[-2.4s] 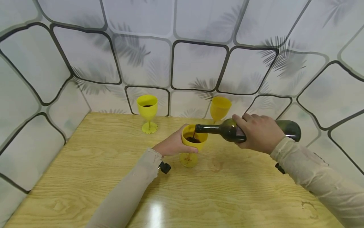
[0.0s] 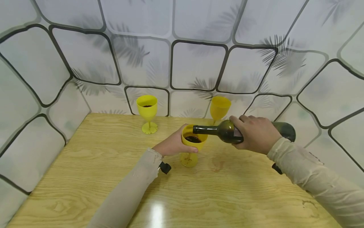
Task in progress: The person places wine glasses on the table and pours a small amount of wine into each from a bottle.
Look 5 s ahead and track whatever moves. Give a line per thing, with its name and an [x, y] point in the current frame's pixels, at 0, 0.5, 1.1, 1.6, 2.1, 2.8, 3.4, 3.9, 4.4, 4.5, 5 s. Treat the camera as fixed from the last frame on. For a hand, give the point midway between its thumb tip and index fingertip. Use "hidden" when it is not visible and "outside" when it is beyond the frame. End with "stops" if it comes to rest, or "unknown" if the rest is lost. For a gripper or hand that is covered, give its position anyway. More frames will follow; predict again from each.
dark green wine bottle: [247, 132] [245, 133] [243, 134] [241, 135] [237, 136] [232, 136] [243, 133] [256, 133] [263, 134] stops
right hand: [233, 134] [231, 135] [230, 135] [229, 135] [226, 135] [224, 135] [239, 128] [252, 127] [259, 128] stops

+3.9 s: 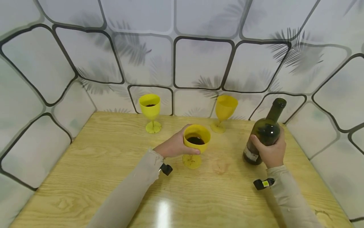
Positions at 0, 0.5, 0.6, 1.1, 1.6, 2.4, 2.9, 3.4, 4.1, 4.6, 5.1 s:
dark green wine bottle: [264, 135] [272, 137] stops
golden yellow plastic goblet: [195, 146] [195, 145] [195, 146] [195, 145] [195, 145] [191, 130] [190, 119] [189, 113] stops
left hand: [200, 140] [200, 140] [200, 140] [200, 139] [199, 138] [193, 123] [191, 112] [190, 107] [190, 107] [192, 125] [202, 135]
right hand: [260, 128] [268, 130] stops

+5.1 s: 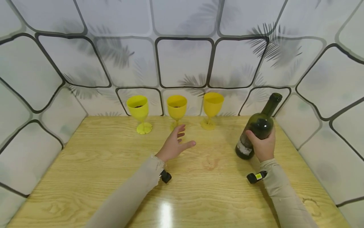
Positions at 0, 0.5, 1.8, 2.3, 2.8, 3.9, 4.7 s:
golden yellow plastic goblet: [212, 109] [212, 109] [212, 109] [212, 108] [214, 118] [190, 151] [178, 149]
left hand: [190, 133] [192, 129] [207, 106] [211, 102] [215, 114] [194, 147] [182, 144]

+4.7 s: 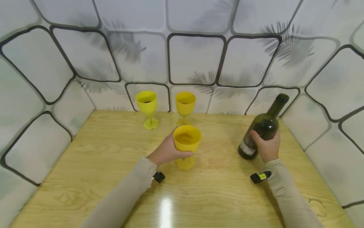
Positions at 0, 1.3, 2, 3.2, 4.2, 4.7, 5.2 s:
dark green wine bottle: [262, 129] [240, 130] [240, 130] [239, 123] [239, 121] stops
right hand: [260, 125] [232, 128] [230, 129] [228, 125] [228, 123] stops

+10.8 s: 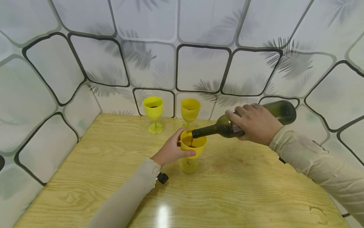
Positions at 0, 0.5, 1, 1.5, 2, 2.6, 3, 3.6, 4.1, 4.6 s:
dark green wine bottle: [245, 122] [246, 119] [246, 118] [247, 118] [246, 117] [247, 116] [245, 114] [245, 113] stops
right hand: [233, 125] [234, 126] [234, 124] [234, 125] [234, 125] [233, 122] [232, 122] [231, 120] [230, 118] [229, 116]

